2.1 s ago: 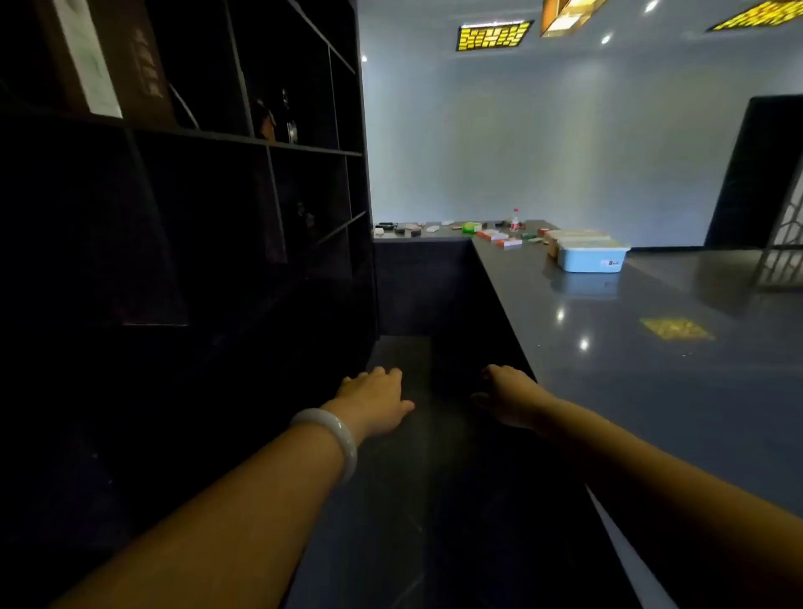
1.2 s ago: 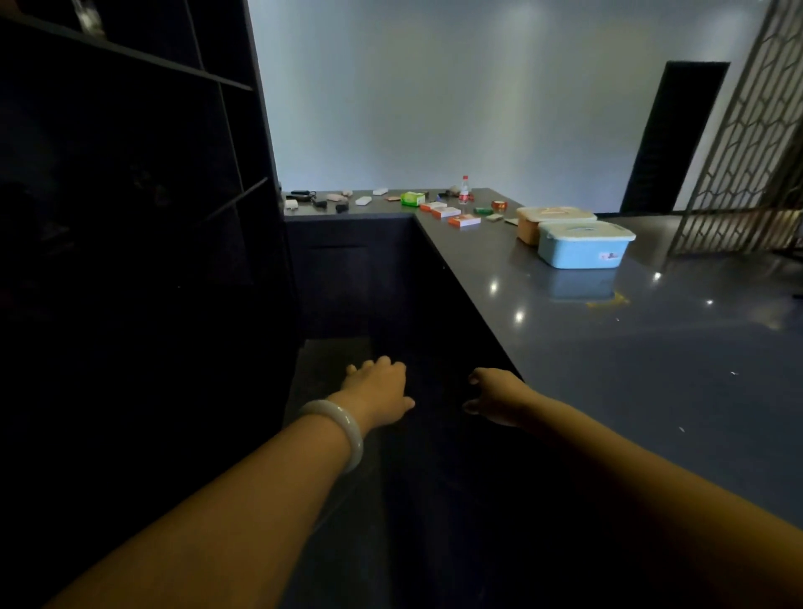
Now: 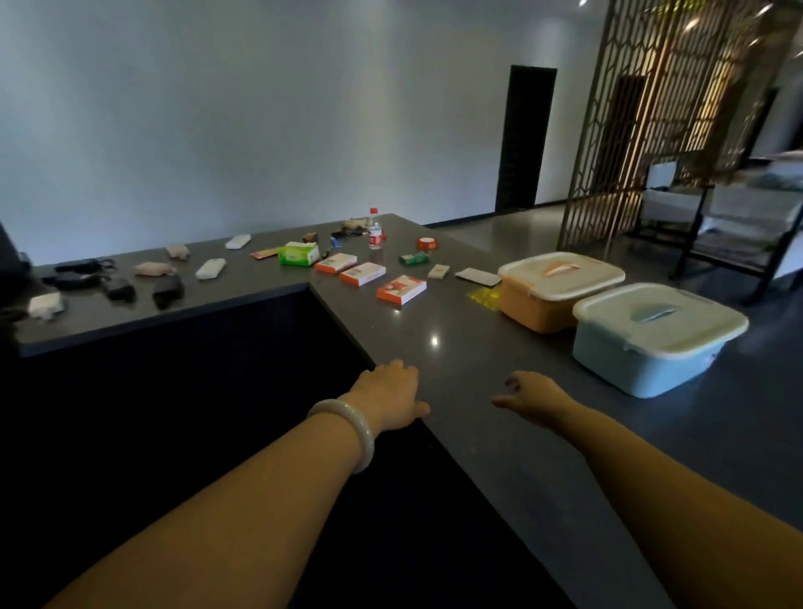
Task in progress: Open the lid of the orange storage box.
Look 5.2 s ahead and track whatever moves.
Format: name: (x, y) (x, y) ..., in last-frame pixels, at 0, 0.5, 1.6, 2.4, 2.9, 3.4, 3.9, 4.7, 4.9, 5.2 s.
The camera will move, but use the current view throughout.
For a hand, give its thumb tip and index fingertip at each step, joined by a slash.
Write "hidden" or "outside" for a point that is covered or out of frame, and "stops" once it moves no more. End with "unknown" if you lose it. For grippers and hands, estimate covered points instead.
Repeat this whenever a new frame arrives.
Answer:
orange storage box: (546, 308) (546, 308) (533, 303) (507, 312) (452, 319) (405, 336) (391, 325) (379, 318) (379, 318) (383, 325)
cream lid with orange handle: (561, 272) (561, 272) (556, 276) (539, 288) (486, 299) (444, 316) (434, 309) stops
left hand: (430, 408)/(411, 384) (451, 324)/(446, 311) (519, 265)/(519, 260) (513, 267)/(516, 255) (464, 279)/(467, 261) (421, 295)/(426, 274) (422, 297)/(439, 285) (423, 299)/(440, 288) (424, 299)/(440, 288) (413, 295)/(429, 284)
right hand: (490, 400)/(506, 385) (492, 334)/(512, 330) (566, 283)/(595, 285) (550, 283)/(574, 290) (499, 295)/(531, 298) (458, 313)/(493, 318) (407, 309)/(431, 307) (378, 329)/(382, 318) (379, 327)/(383, 317) (423, 304)/(440, 299)

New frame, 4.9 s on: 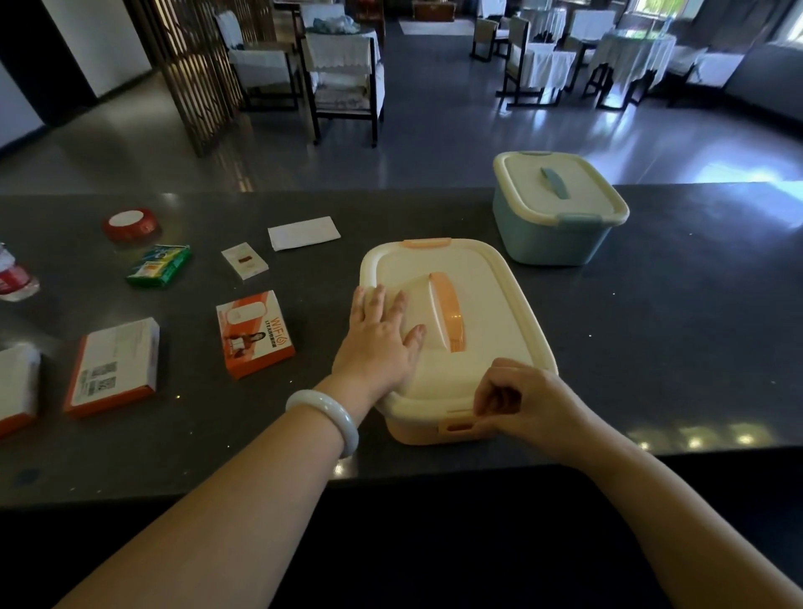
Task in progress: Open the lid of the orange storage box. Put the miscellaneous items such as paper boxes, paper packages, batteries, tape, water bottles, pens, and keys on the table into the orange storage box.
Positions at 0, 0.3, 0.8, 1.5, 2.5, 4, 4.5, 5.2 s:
orange storage box: (445, 417) (448, 419) (430, 436) (410, 365) stops
cream lid with orange handle: (454, 326) (440, 331) (421, 357) (432, 360) (434, 359) (665, 337) (620, 377) (604, 377)
left hand: (422, 323)/(401, 288) (411, 332)/(386, 294) (399, 314)/(377, 293) (405, 318)/(380, 278) (406, 317)/(382, 280) (605, 323)/(543, 279) (577, 374)/(521, 339) (579, 384)/(537, 340)
right hand: (475, 430)/(481, 412) (469, 333)/(467, 306) (450, 360)/(451, 323) (409, 264)/(408, 267) (470, 312)/(497, 279) (708, 334)/(719, 310) (653, 375)/(669, 352) (637, 367)/(655, 350)

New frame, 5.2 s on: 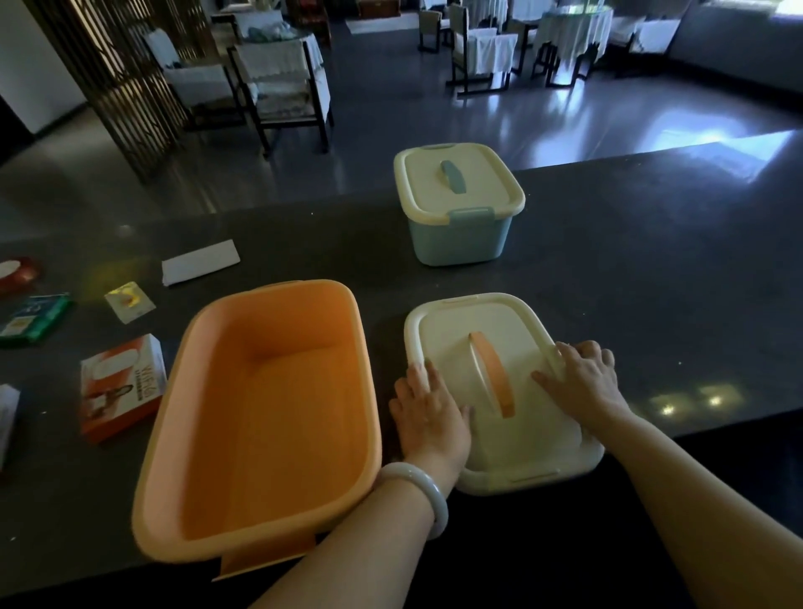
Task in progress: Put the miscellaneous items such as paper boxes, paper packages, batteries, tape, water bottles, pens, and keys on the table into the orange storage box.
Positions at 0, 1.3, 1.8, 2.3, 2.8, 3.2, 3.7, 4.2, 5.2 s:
cream lid with orange handle: (497, 385) (478, 373) stops
orange and white WiFi paper box: (122, 385) (122, 385) (122, 385) (118, 372) (94, 357) (90, 348) (94, 363) (94, 373) (84, 379)
white paper packet: (199, 262) (199, 262) (199, 262) (199, 262) (199, 262) (199, 262) (191, 290) (202, 296) (180, 268)
left hand: (470, 397)/(427, 354) (46, 454)/(30, 439) (91, 391)/(72, 360) (96, 369)/(67, 347) (102, 334)/(64, 324) (109, 331)/(71, 314) (110, 350)/(79, 326) (127, 364)/(73, 336) (129, 372)/(74, 337)
right hand: (535, 369)/(556, 346) (117, 396)/(102, 361) (121, 376)/(149, 345) (130, 372)/(148, 342) (114, 330)/(128, 315) (177, 300)/(189, 269) (170, 337)/(179, 305) (194, 292)/(222, 265) (184, 263)/(200, 256)

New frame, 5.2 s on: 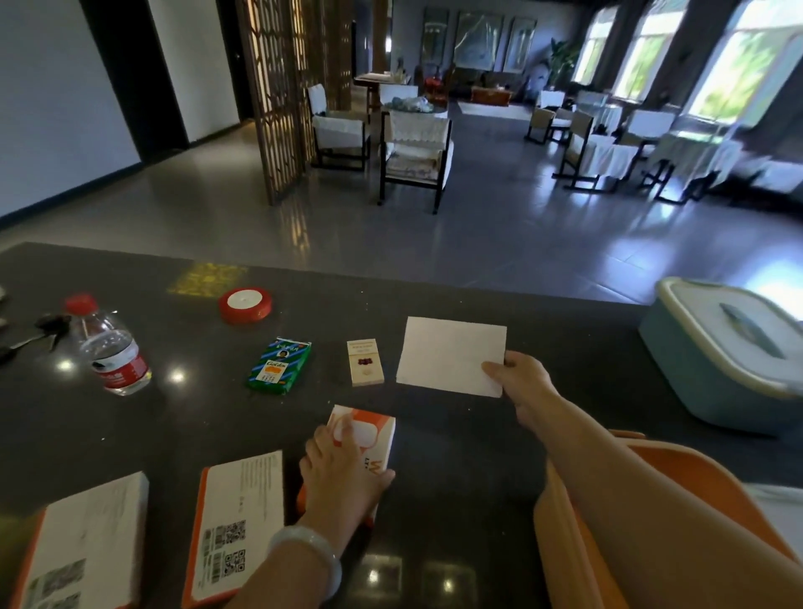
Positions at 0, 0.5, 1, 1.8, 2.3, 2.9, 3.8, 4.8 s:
orange and white WiFi paper box: (349, 462) (474, 425) (572, 487) (559, 489) (571, 483) (570, 483) (573, 483) (686, 540)
white paper packet: (452, 357) (587, 398) (697, 535) (610, 547) (607, 545) (611, 546) (621, 556) outside
left hand: (400, 470)/(344, 408) (513, 446)/(460, 366) (601, 496)/(536, 408) (591, 502)/(528, 414) (608, 511)/(554, 409) (609, 508)/(555, 407) (613, 505)/(555, 406) (676, 585)/(678, 462)
right hand: (485, 364)/(491, 356) (631, 423)/(628, 408) (745, 555)/(732, 532) (648, 555)/(651, 548) (648, 541)/(657, 537) (633, 541)/(652, 520) (649, 545)/(662, 516) (770, 502)/(735, 454)

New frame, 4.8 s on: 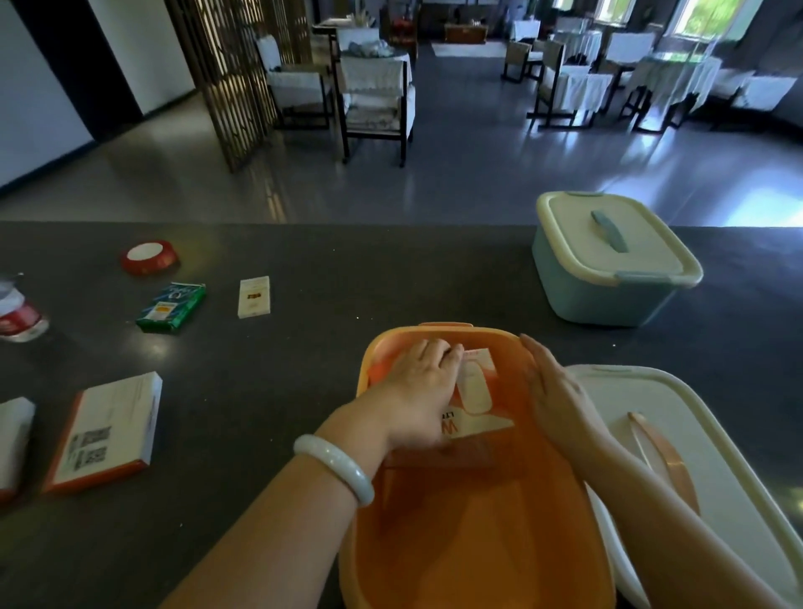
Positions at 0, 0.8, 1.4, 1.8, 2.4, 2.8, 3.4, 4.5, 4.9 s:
orange and white WiFi paper box: (449, 396) (456, 425) (457, 425) (459, 428) (456, 427) (456, 427) (464, 445) stops
orange and white paper box with QR codes: (107, 429) (107, 429) (107, 429) (107, 429) (107, 429) (107, 429) (107, 429) (95, 418) (122, 409)
orange and white paper box with QR codes: (13, 446) (13, 446) (13, 446) (13, 446) (13, 446) (13, 446) (13, 446) outside outside
left hand: (450, 434)/(467, 339) (462, 451)/(469, 377) (466, 451)/(468, 378) (461, 453)/(467, 378) (454, 450)/(464, 375) (458, 447)/(465, 369) (353, 370)/(339, 317) (22, 452)/outside (27, 455)/outside
right hand: (522, 358)/(521, 329) (519, 358)/(524, 329) (519, 360)/(523, 330) (517, 359)/(522, 330) (515, 359)/(523, 329) (511, 359)/(521, 329) (386, 312)/(393, 285) (54, 454)/(82, 394) (92, 418)/(121, 359)

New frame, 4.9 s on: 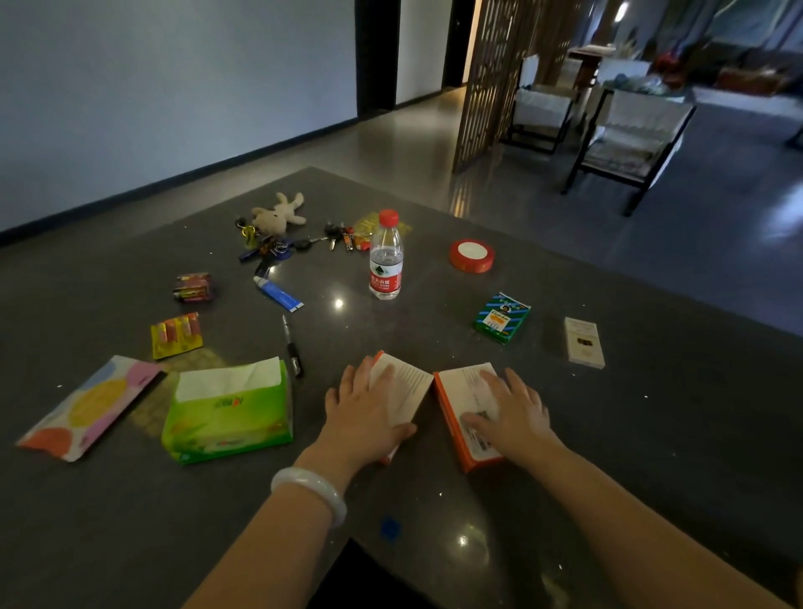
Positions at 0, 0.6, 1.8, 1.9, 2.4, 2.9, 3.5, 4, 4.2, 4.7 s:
orange and white paper box with QR codes: (474, 414) (529, 404) outside outside outside outside outside outside outside outside
orange and white paper box with QR codes: (393, 402) (427, 405) outside outside outside outside outside outside stops
left hand: (410, 423)/(388, 357) (450, 434)/(405, 365) outside outside outside outside outside outside outside outside
right hand: (461, 415)/(486, 365) (507, 422)/(542, 356) outside outside outside outside outside outside outside outside

